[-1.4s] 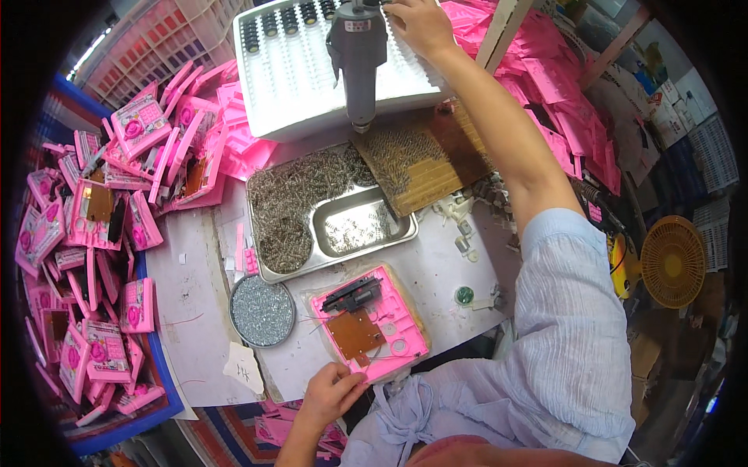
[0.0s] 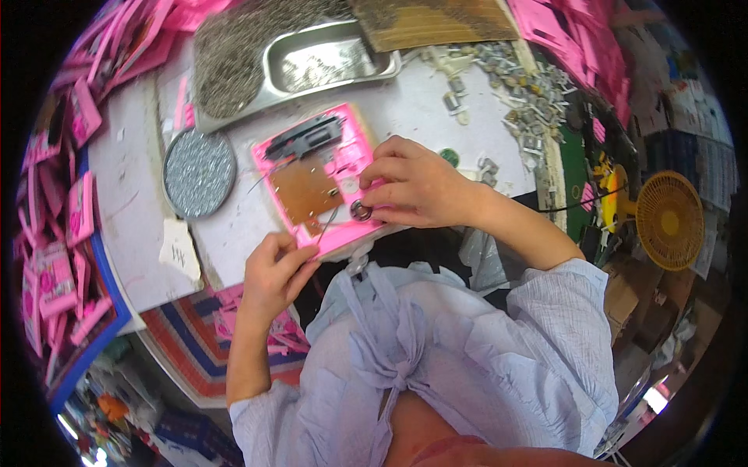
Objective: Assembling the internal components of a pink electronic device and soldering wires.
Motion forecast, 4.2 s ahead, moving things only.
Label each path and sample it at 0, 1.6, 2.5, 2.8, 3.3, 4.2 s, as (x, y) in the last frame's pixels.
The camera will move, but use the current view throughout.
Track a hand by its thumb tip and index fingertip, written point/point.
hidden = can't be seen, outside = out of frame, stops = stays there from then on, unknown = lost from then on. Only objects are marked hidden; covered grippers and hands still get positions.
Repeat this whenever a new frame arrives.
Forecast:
white plastic latch with spring: hidden (390, 208) (395, 186) (438, 160) (416, 141) (421, 190)
left hand: (315, 263)/(312, 248) (330, 213)/(342, 203) (343, 214)/(348, 200) (334, 227)/(342, 210) (288, 79)/(279, 64) (363, 172)/(359, 172)
right hand: (383, 204)/(375, 192) (398, 221)/(382, 204) (399, 200)/(378, 177) (445, 173)/(424, 149) (428, 148)/(401, 135) (438, 201)/(427, 178)

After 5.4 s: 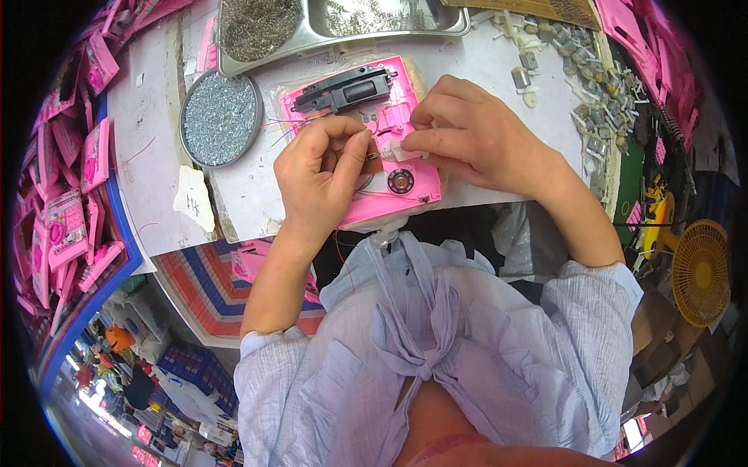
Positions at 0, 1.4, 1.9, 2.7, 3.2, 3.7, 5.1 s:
small silver motor: hidden (491, 142) (537, 163) (539, 170) (524, 139) (515, 140) (424, 202)
left hand: (363, 136)/(359, 131) (496, 158)/(480, 139) outside outside outside (395, 184)/(401, 166) (406, 208)/(404, 197)
right hand: (428, 162)/(415, 147) (510, 163)/(514, 156) (540, 185)/(541, 141) (544, 194)/(543, 148) (531, 153)/(523, 119) (522, 148)/(518, 120) (439, 215)/(433, 197)

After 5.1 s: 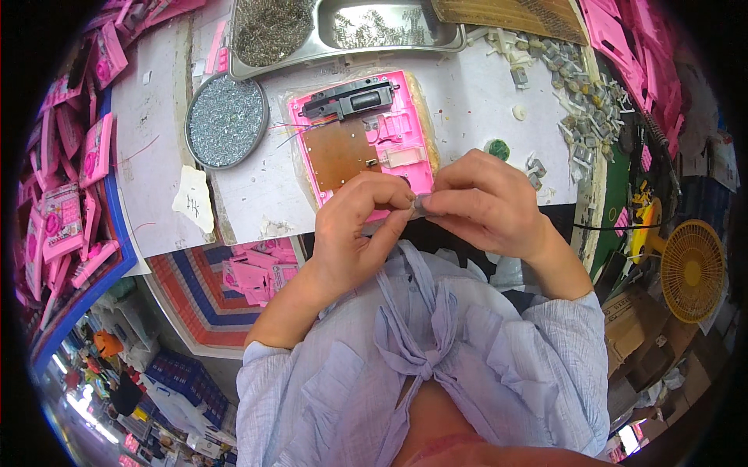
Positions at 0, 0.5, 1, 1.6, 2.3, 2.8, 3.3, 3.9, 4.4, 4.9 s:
small silver motor: (421, 204) (411, 185) (405, 127) (393, 125) stops
black soldering iron: hidden hidden hidden hidden hidden hidden hidden (582, 165) (497, 180) (490, 182)
left hand: (403, 211)/(402, 200) (386, 202)/(380, 190) (334, 163)/(325, 156) (338, 171)/(329, 165) (362, 146)/(372, 117) (377, 132)/(375, 130) (368, 142)/(368, 137) (391, 136)/(387, 130) stops
right hand: (435, 217)/(431, 199) (427, 198)/(418, 182) (419, 135)/(414, 111) (397, 136)/(391, 115) (395, 135)/(392, 123) (425, 139)/(424, 119) (678, 176)/(670, 166) (602, 181)/(586, 159) (482, 188)/(491, 165) (472, 189)/(484, 168)

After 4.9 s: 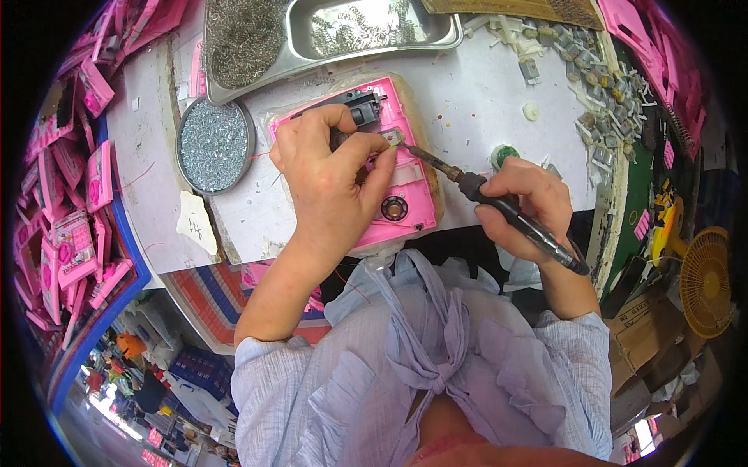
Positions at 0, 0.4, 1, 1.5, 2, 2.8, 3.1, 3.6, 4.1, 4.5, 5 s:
black soldering iron: (496, 201) (498, 203) (508, 188) (495, 184) (510, 178) (527, 177) (525, 167) (409, 118) (388, 110) (401, 106) (374, 111)
left hand: (385, 154)/(378, 147) (386, 153)/(377, 146) (385, 150)/(378, 141) (384, 146)/(378, 140) (386, 145)/(377, 142) (358, 153)/(325, 111) (297, 181)/(283, 180) (335, 139)/(331, 126) (330, 137)/(328, 128) (329, 141)/(329, 134) (344, 144)/(339, 142)
right hand: (476, 208)/(488, 185) (479, 206)/(489, 189) (490, 195)/(505, 172) (471, 187)/(481, 166) (489, 188)/(501, 163) (511, 184)/(526, 159) (512, 180)/(526, 153) (384, 139)/(372, 90) (359, 124)/(339, 82) (375, 124)/(361, 78) (352, 136)/(331, 88)

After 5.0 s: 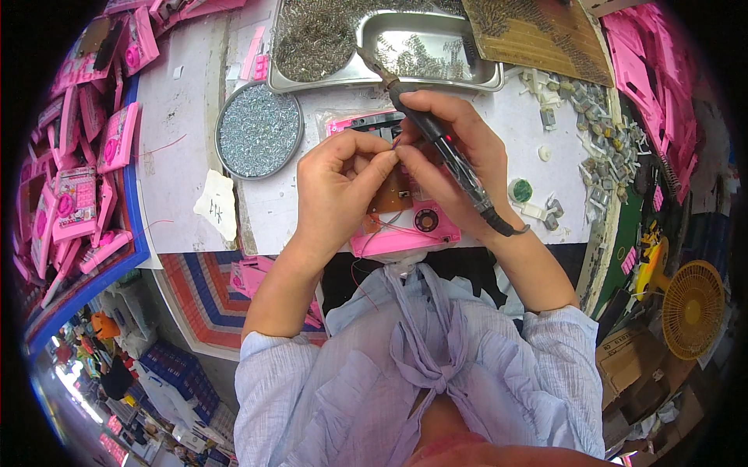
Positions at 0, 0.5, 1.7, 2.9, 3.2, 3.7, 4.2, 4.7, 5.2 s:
black soldering iron: (434, 131) (426, 144) (478, 205) (478, 197) (477, 194) (481, 195) (488, 198) (501, 203) (481, 199)
right hand: (407, 148)/(405, 103) (417, 163)/(406, 118) (464, 205)/(471, 187) (466, 200)/(463, 183) (464, 194)/(462, 178) (468, 196)/(471, 177) (472, 201)/(479, 180) (483, 203)/(493, 183) (467, 199)/(470, 181)

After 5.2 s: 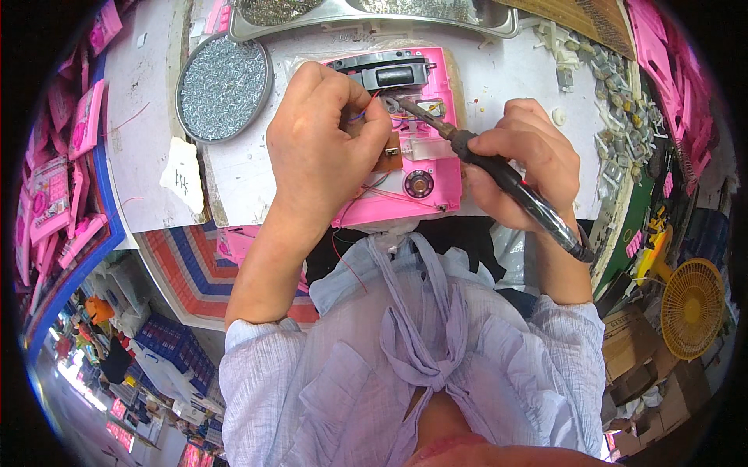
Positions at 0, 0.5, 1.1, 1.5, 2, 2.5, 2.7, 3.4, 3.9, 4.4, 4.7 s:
black soldering iron: (489, 162) (486, 157) (489, 157) (507, 168) (542, 172) (563, 162) (486, 129) (497, 151) (527, 211) (524, 206) (526, 204)
left hand: (373, 104)/(361, 109) (376, 103)/(361, 109) (373, 103)/(361, 108) (374, 102)/(362, 107) (371, 107)/(359, 105) (419, 140)/(423, 128) (408, 138)/(408, 128) (409, 141)/(407, 135) (392, 173)/(401, 160) stops
right hand: (471, 161)/(478, 139) (470, 155)/(470, 135) (466, 160)/(476, 134) (486, 167)/(498, 144) (526, 175)/(546, 155) (537, 181)/(556, 147) (455, 139)/(451, 83) (464, 147)/(471, 95) (512, 214)/(508, 191) (498, 216)/(497, 186) (496, 205)/(489, 180)

